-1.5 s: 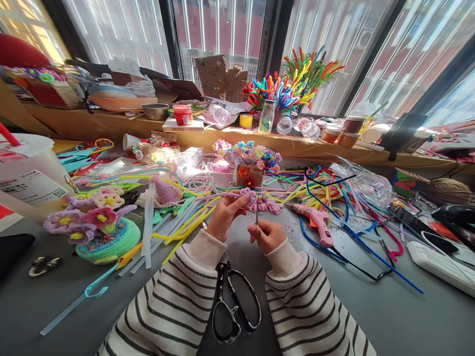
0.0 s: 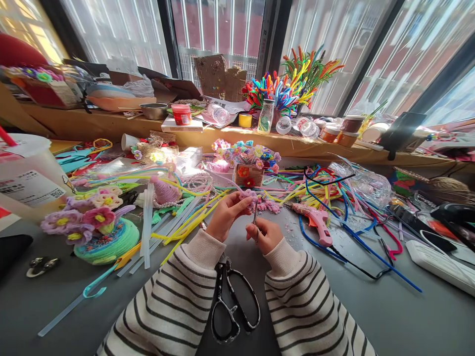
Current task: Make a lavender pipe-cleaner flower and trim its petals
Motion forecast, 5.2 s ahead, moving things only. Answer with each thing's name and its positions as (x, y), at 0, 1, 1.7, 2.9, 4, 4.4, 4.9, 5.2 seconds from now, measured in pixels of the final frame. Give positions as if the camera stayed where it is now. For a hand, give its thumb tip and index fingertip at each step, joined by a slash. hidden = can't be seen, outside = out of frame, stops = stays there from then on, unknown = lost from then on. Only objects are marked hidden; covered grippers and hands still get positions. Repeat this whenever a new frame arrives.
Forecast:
lavender pipe-cleaner flower: (250, 198) (249, 198) (248, 199) (246, 197) (252, 200) (251, 198) (254, 204) (259, 209)
small silver scissors: (255, 217) (254, 217) (251, 218) (250, 220) (255, 218) (257, 217) (274, 214) (278, 213)
left hand: (253, 201)/(250, 202) (247, 196)/(244, 194) (246, 197)/(248, 191) (244, 196)/(248, 190) (250, 198)/(247, 195) (248, 197)/(246, 197) (251, 201)/(252, 197) (260, 209)/(260, 208)
right hand: (244, 223)/(248, 241) (245, 223)/(247, 238) (243, 227)/(244, 240) (237, 233)/(250, 246) (246, 225)/(248, 239) (244, 223)/(255, 242) (262, 212)/(257, 223) (265, 211)/(262, 212)

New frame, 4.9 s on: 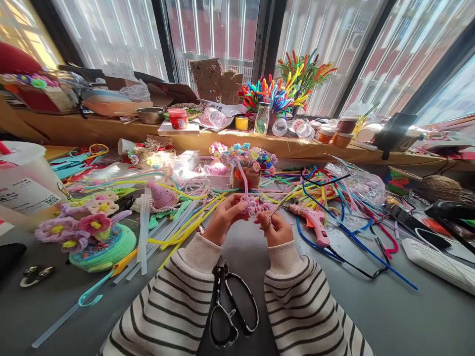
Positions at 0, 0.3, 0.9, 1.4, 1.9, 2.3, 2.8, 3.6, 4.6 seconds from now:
small silver scissors: (271, 217) (275, 215) (275, 218) (275, 218) (259, 220) (251, 222) stops
left hand: (248, 204)/(249, 200) (257, 212)/(257, 211) (258, 216)/(256, 216) (259, 216)/(254, 212) (248, 205)/(244, 202) (248, 205)/(245, 201) (245, 203)/(243, 199) (246, 204)/(237, 196) (247, 204)/(236, 196)
right hand: (259, 215)/(254, 225) (262, 214)/(259, 215) (263, 213)/(263, 216) (263, 212)/(262, 219) (250, 222)/(245, 233) (240, 230)/(243, 239) (243, 226)/(250, 245) (240, 230)/(245, 247) (240, 237)/(255, 240)

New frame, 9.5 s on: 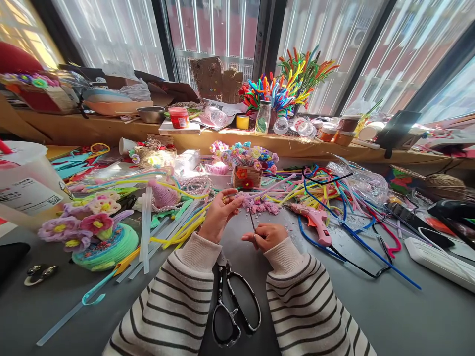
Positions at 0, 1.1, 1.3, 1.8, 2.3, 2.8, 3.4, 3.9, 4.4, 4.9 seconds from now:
small silver scissors: (252, 223) (254, 223) (253, 223) (255, 221) (258, 219) (257, 219) (257, 219) (262, 218) (264, 217) (259, 222)
left hand: (243, 198)/(237, 191) (246, 201)/(240, 191) (247, 201)/(240, 193) (246, 200)/(239, 193) (250, 204)/(248, 197) (250, 205)/(248, 202) (251, 205)/(248, 202) (245, 200)/(243, 197) (244, 198)/(244, 194) (248, 202)/(250, 200)
right hand: (242, 235)/(256, 249) (240, 237)/(259, 246) (241, 236)/(259, 246) (241, 234)/(258, 244) (246, 227)/(257, 244) (244, 229)/(255, 242) (243, 229)/(255, 244) (250, 222)/(257, 240) (252, 223)/(259, 232) (251, 230)/(257, 231)

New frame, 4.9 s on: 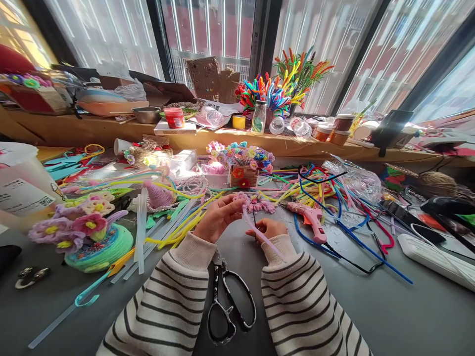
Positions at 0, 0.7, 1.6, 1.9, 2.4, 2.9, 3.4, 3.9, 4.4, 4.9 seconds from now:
lavender pipe-cleaner flower: (242, 202) (245, 206) (246, 203) (246, 204) (245, 204) (246, 204) (245, 205) (253, 201) (248, 204) (247, 204)
left hand: (243, 202)/(245, 199) (245, 205)/(240, 207) (246, 210)/(248, 206) (247, 208)/(248, 205) (248, 208)/(245, 205) (248, 210)/(245, 208) (248, 210)/(244, 211) (250, 209)/(252, 199) (246, 204)/(246, 202) (249, 208)/(248, 204)
right hand: (248, 230)/(254, 231) (253, 210)/(251, 217) (250, 207)/(249, 209) (249, 208)/(247, 210) (249, 207)/(249, 203) (251, 207)/(248, 205) (250, 209)/(245, 208) (258, 201)/(261, 203) (252, 205)/(251, 205) (251, 206)/(251, 209)

